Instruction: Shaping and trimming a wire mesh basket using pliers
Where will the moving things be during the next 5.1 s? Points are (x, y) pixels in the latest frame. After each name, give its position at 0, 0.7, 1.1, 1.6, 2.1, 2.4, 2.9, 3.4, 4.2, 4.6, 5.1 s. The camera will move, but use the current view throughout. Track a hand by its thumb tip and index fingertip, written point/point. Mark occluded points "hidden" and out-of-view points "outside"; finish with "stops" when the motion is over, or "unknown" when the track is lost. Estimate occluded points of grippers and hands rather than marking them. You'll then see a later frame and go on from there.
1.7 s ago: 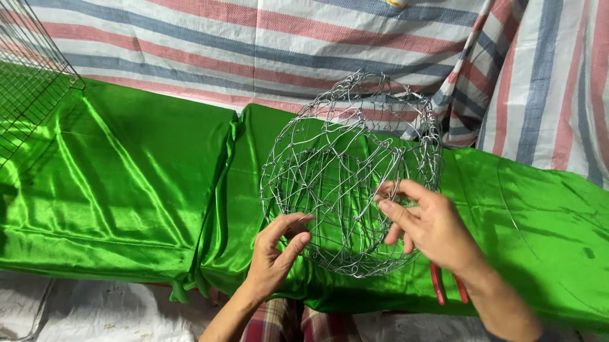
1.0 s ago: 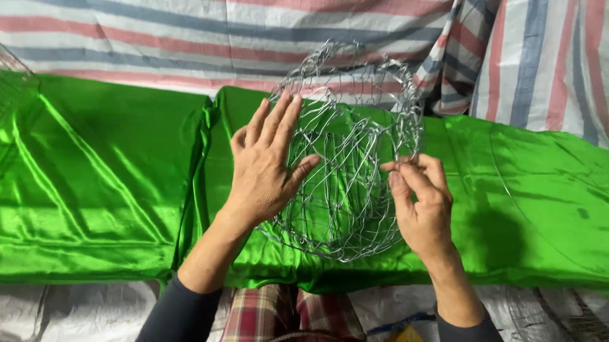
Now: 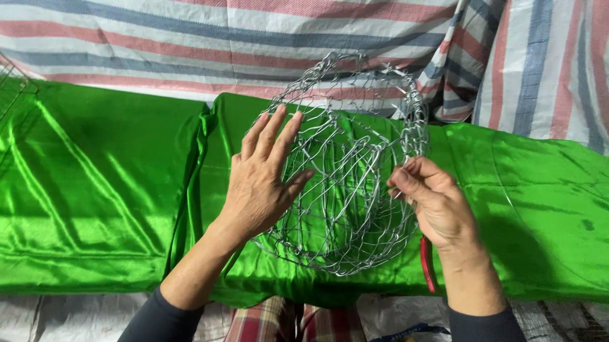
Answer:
round silver wire mesh basket: (339, 166) (328, 178) (329, 167) (327, 184) (341, 172) (347, 175) (351, 176) (361, 164) (332, 198) (331, 197) (330, 192)
left hand: (313, 173)/(298, 115) (274, 172)/(264, 118) (269, 127)/(264, 98) (270, 105)/(276, 88) (371, 204)/(360, 175) (387, 189)/(360, 174) (326, 204)/(307, 183) (241, 151)/(239, 136) (255, 121)/(251, 114) (333, 191)/(326, 183) (328, 186)/(317, 193)
right hand: (401, 179)/(397, 176) (427, 155)/(431, 140) (432, 145)/(429, 131) (410, 210)/(423, 183) (400, 188)/(404, 166) (397, 179)/(397, 165) (432, 181)/(449, 157) (460, 179)/(440, 162) (430, 263)/(453, 236) (345, 169)/(358, 156) (341, 178)/(371, 180)

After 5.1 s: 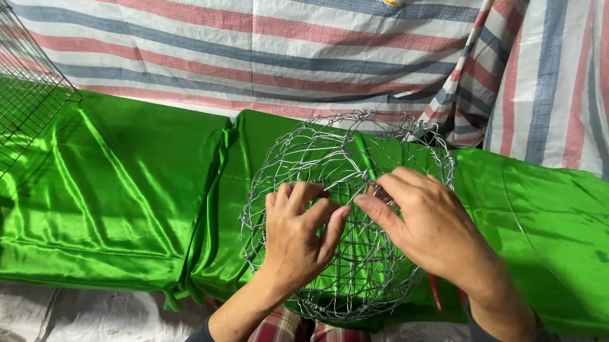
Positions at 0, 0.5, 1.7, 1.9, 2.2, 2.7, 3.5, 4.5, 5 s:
left hand: (346, 208)/(335, 213) (344, 209)/(333, 209) (345, 218)/(338, 207) (337, 248)/(334, 238) (347, 249)/(348, 223) (341, 234)/(347, 238) (334, 229)/(323, 242) (324, 224)/(317, 239) (318, 220)/(314, 236)
right hand: (359, 201)/(386, 205) (354, 203)/(369, 207) (363, 204)/(360, 211) (365, 202)/(360, 212) (371, 202)/(360, 206) (366, 201)/(353, 204) (359, 204)/(355, 207) (353, 201)/(353, 202) (351, 200)/(354, 200)

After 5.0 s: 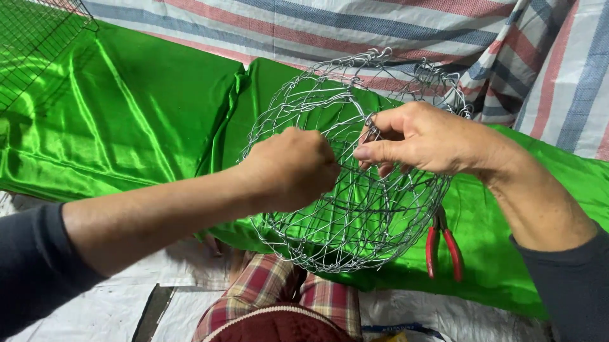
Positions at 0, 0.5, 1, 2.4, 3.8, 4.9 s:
round silver wire mesh basket: (352, 161) (348, 161) (349, 163) (341, 163) (355, 157) (380, 148)
left hand: (323, 173)/(317, 190) (330, 181)/(331, 201) (330, 219)/(327, 188) (299, 210)/(311, 191) (432, 127)/(374, 139) (262, 127)/(280, 118)
right hand: (360, 156)/(364, 160) (356, 155)/(360, 157) (359, 153)/(363, 155) (347, 184)/(387, 151) (456, 128)/(448, 152) (385, 97)/(408, 121)

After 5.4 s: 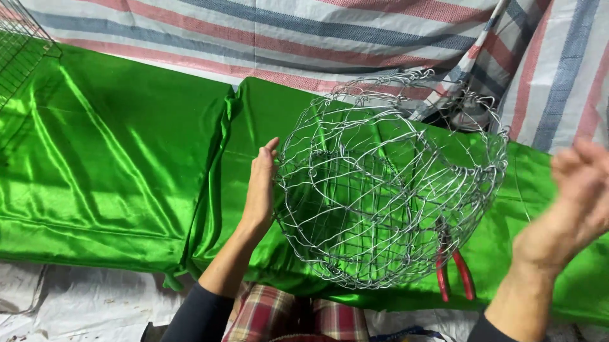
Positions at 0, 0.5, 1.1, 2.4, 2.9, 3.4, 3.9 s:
round silver wire mesh basket: (388, 179) (381, 176) (384, 158) (353, 174) (364, 190) (378, 199) (381, 201)
left hand: (264, 154)/(280, 141) (278, 150)/(277, 133) (298, 121)/(288, 79) (265, 170)/(260, 143) (268, 112)/(294, 113) (292, 114)/(292, 138) (303, 125)/(286, 151)
right hand: (561, 170)/(552, 147) (482, 192)/(447, 170) (425, 229)/(439, 168) (448, 171)/(420, 159) (462, 249)/(447, 216) (453, 277)/(469, 249) (438, 273)/(467, 246)

